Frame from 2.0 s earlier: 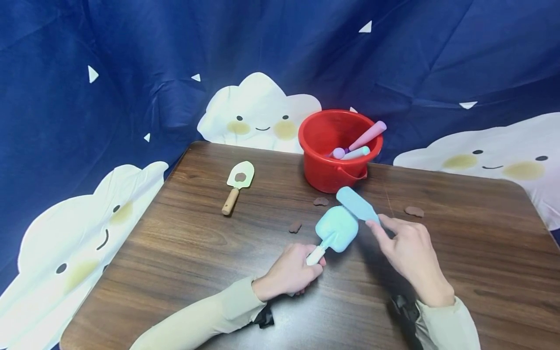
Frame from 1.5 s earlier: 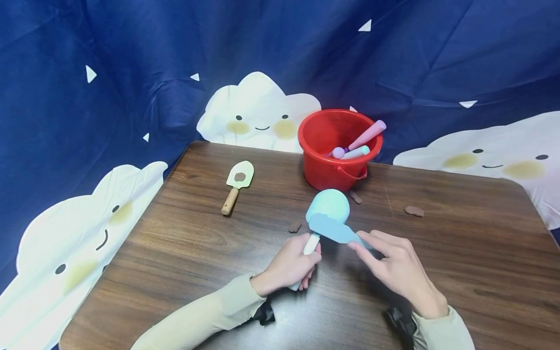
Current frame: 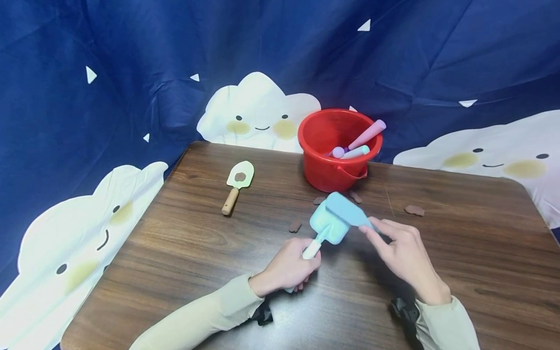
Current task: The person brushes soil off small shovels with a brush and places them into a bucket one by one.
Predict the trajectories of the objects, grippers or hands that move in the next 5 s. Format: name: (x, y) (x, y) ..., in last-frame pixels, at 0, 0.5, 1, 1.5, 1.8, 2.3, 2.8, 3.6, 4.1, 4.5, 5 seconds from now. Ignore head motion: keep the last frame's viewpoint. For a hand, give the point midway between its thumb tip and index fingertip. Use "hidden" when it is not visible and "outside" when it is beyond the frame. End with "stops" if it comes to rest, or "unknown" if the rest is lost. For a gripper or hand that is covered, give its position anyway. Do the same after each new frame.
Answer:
light blue shovel with white handle: (326, 231) (326, 234) (327, 231) (333, 225) (314, 193) (306, 147) (320, 137) (322, 139) (318, 143) (329, 151) (329, 151)
light blue brush: (353, 214) (336, 224) (356, 210) (369, 210) (368, 212) (368, 212) (367, 211) (366, 212) (367, 213) (367, 212) (371, 211)
left hand: (323, 262) (325, 261) (324, 263) (326, 256) (307, 225) (301, 169) (309, 155) (313, 142) (319, 139) (304, 144) (271, 160)
right hand: (371, 225) (357, 233) (374, 224) (384, 223) (384, 224) (385, 224) (384, 223) (384, 224) (384, 224) (384, 224) (389, 224)

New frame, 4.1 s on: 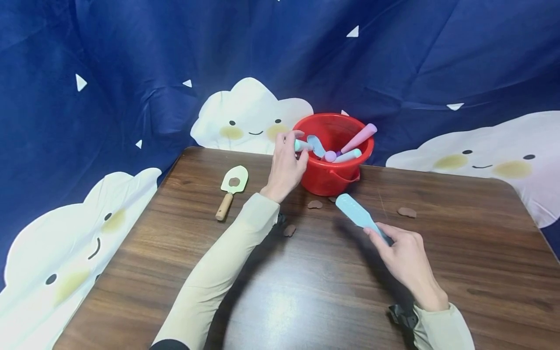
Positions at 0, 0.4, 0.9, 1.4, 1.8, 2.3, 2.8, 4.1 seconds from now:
light blue shovel with white handle: (311, 147) (322, 155) stops
light blue brush: (360, 216) (360, 215) (363, 213) (366, 215) (367, 216) (367, 217) (371, 218) (330, 229)
green shovel with wooden handle: (231, 189) (231, 189) (231, 189) (231, 189) (231, 189) (231, 189) (230, 184) (301, 225)
brown soil piece: (234, 182) (234, 182) (234, 182) (234, 182) (234, 182) (234, 182) (233, 178) (303, 213)
left hand: (311, 143) (297, 148) (264, 165) (233, 190) (232, 199) (235, 206) (232, 192) (306, 245)
right hand: (377, 227) (377, 227) (382, 226) (384, 227) (385, 227) (385, 228) (389, 229) (347, 237)

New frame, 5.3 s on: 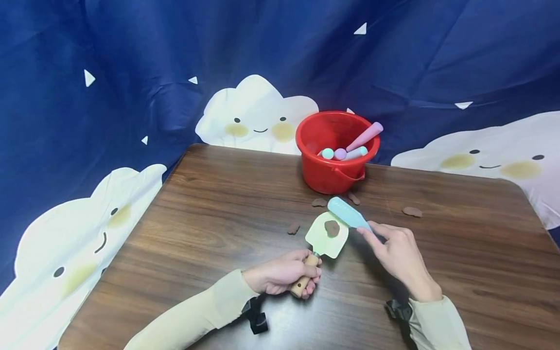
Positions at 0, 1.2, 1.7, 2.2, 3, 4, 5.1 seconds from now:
light blue brush: (353, 217) (357, 211) (331, 243) (356, 217) (354, 220) (359, 217) (358, 217)
brown soil piece: (332, 228) hidden (342, 206) stops
right hand: (370, 226) (373, 224) (349, 251) (372, 230) stops

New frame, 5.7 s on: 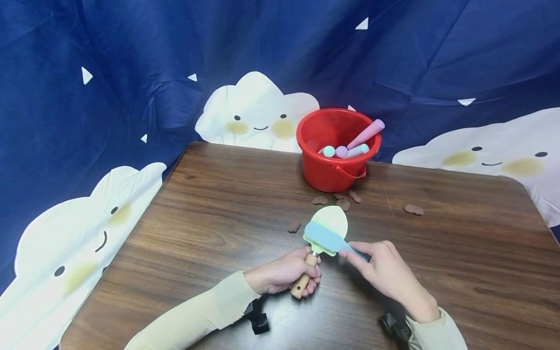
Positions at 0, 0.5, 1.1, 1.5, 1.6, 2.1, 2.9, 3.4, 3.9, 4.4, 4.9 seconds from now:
light blue brush: (332, 240) (349, 218) (344, 229) (352, 218) (343, 227) (330, 245) (362, 214) (339, 235) (343, 233) (365, 213) (369, 213)
right hand: (349, 248) (364, 231) (363, 237) (369, 230) (361, 237) (347, 254) (380, 225) (359, 243) (360, 240) (380, 224) (385, 225)

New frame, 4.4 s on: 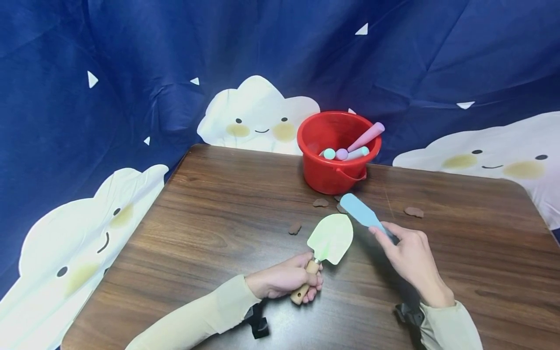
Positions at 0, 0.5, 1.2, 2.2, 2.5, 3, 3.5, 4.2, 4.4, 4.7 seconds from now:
light blue brush: (365, 215) (369, 215) (376, 214) (340, 243) (335, 248) (338, 242) (361, 218) (347, 233) (354, 221) (368, 206)
brown soil piece: hidden hidden (332, 236) (331, 233) (330, 233) (336, 230) (342, 227) (340, 219) (338, 216) (335, 211)
right hand: (381, 227) (385, 227) (392, 227) (360, 252) (353, 256) (357, 249) (377, 231) (364, 242) (373, 230) (383, 222)

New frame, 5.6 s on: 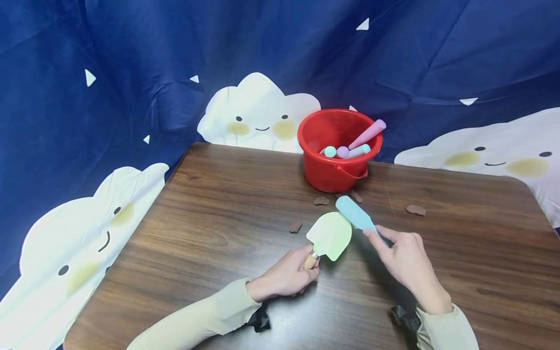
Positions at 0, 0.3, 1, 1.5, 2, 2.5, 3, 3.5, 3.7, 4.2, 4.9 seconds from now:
light blue brush: (360, 218) (345, 228) (352, 229) (340, 228) (339, 231) (354, 219) (333, 236) (360, 215) (346, 225) (343, 240) (339, 224)
right hand: (375, 230) (365, 239) (369, 238) (360, 238) (358, 240) (369, 232) (350, 246) (375, 230) (366, 238) (363, 246) (359, 235)

